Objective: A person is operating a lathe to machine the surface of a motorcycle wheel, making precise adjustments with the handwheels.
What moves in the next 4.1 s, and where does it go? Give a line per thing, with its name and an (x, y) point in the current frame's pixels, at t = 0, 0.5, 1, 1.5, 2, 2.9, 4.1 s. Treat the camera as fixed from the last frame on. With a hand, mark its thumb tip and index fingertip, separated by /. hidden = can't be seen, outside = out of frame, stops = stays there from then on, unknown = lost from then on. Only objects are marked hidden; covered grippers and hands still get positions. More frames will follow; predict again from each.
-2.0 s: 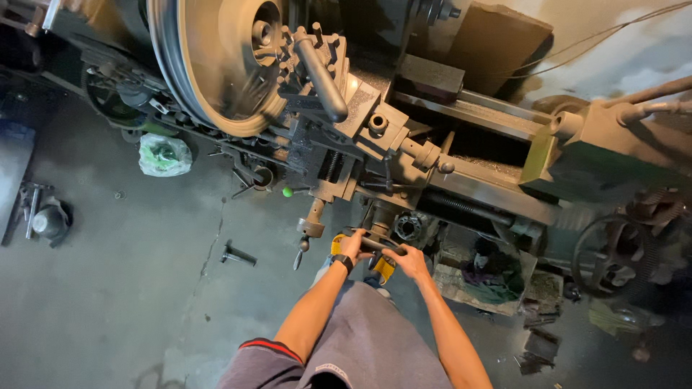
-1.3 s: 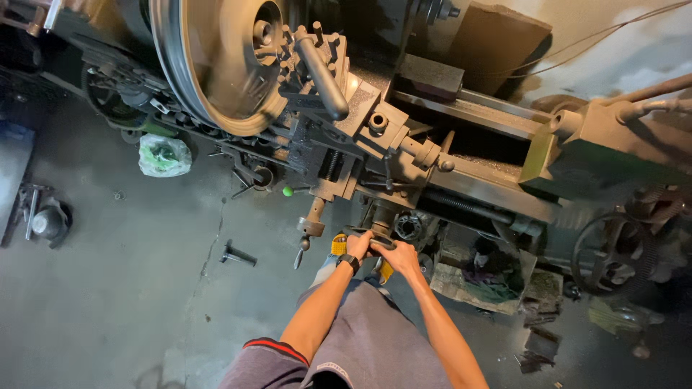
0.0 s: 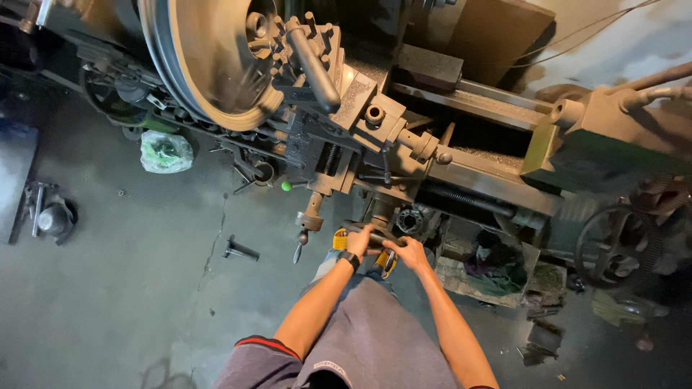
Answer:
left hand: (383, 225)/(365, 236) (378, 233)/(368, 238) (373, 230)/(362, 235) (369, 228)/(359, 232) (386, 230)/(371, 240) (372, 228)/(360, 233) (384, 232)/(358, 241)

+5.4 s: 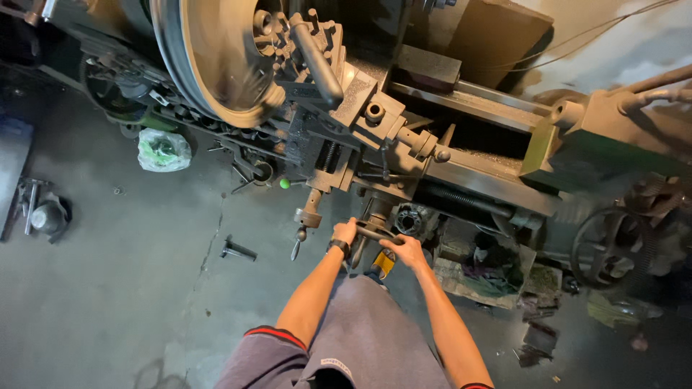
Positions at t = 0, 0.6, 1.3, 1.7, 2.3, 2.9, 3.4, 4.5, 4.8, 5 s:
left hand: (360, 220)/(346, 231) (375, 229)/(338, 227) (364, 227)/(350, 230) (357, 220)/(337, 223) (383, 230)/(361, 239) (370, 228)/(359, 233) (365, 226)/(354, 230) (373, 229)/(363, 234) (372, 227)/(361, 233) (367, 228)/(356, 233)
right hand: (377, 244)/(391, 253) (370, 241)/(386, 247) (382, 245)/(391, 239) (378, 241)/(390, 251) (371, 239)/(388, 253) (372, 243)/(384, 244) (377, 243)/(388, 251) (362, 239)/(379, 242) (378, 243)/(396, 235) (380, 243)/(390, 242)

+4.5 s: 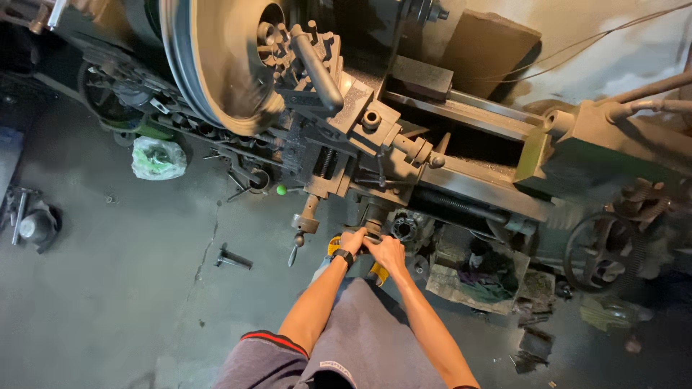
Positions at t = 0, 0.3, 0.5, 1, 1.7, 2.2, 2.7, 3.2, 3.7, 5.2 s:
right hand: (360, 244)/(377, 247) (376, 247)/(393, 239) (377, 247)/(387, 247) (372, 246)/(384, 256) (362, 243)/(378, 255) (365, 244)/(381, 251) (360, 241)/(379, 252) (364, 243)/(380, 252) (359, 241)/(377, 251) (354, 240)/(372, 241)

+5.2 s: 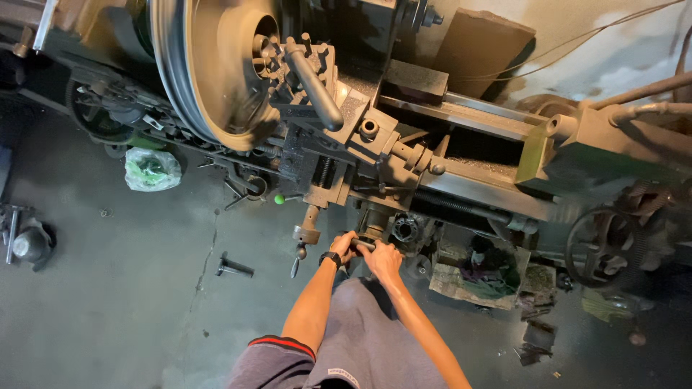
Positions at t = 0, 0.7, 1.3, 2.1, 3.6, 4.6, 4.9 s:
metal lathe carriage handwheel: (364, 244) (375, 247) stops
left hand: (368, 237)/(357, 242) (376, 256)/(368, 237) (388, 263)/(364, 251) (376, 258)/(358, 246) (385, 260)/(368, 244) (373, 257)/(361, 246) (381, 260)/(364, 247)
right hand: (357, 249)/(375, 249) (391, 245)/(395, 235) (395, 244)/(400, 249) (394, 241)/(398, 245) (400, 242)/(401, 248) (391, 242)/(398, 246) (393, 243)/(399, 248)

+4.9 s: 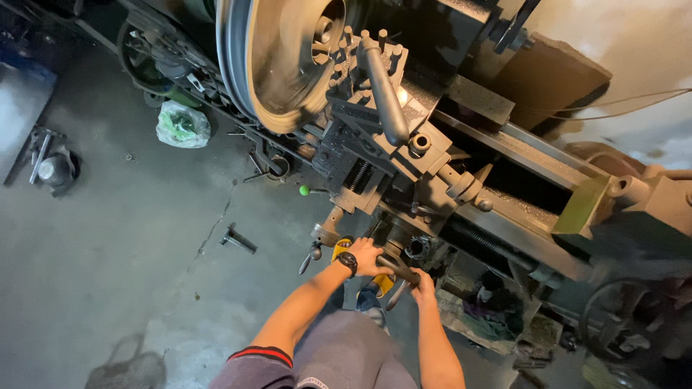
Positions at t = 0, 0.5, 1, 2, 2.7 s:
left hand: (396, 281)/(380, 261) (408, 288)/(389, 267) (392, 277)/(377, 260) (391, 277)/(381, 256) (405, 283)/(389, 265)

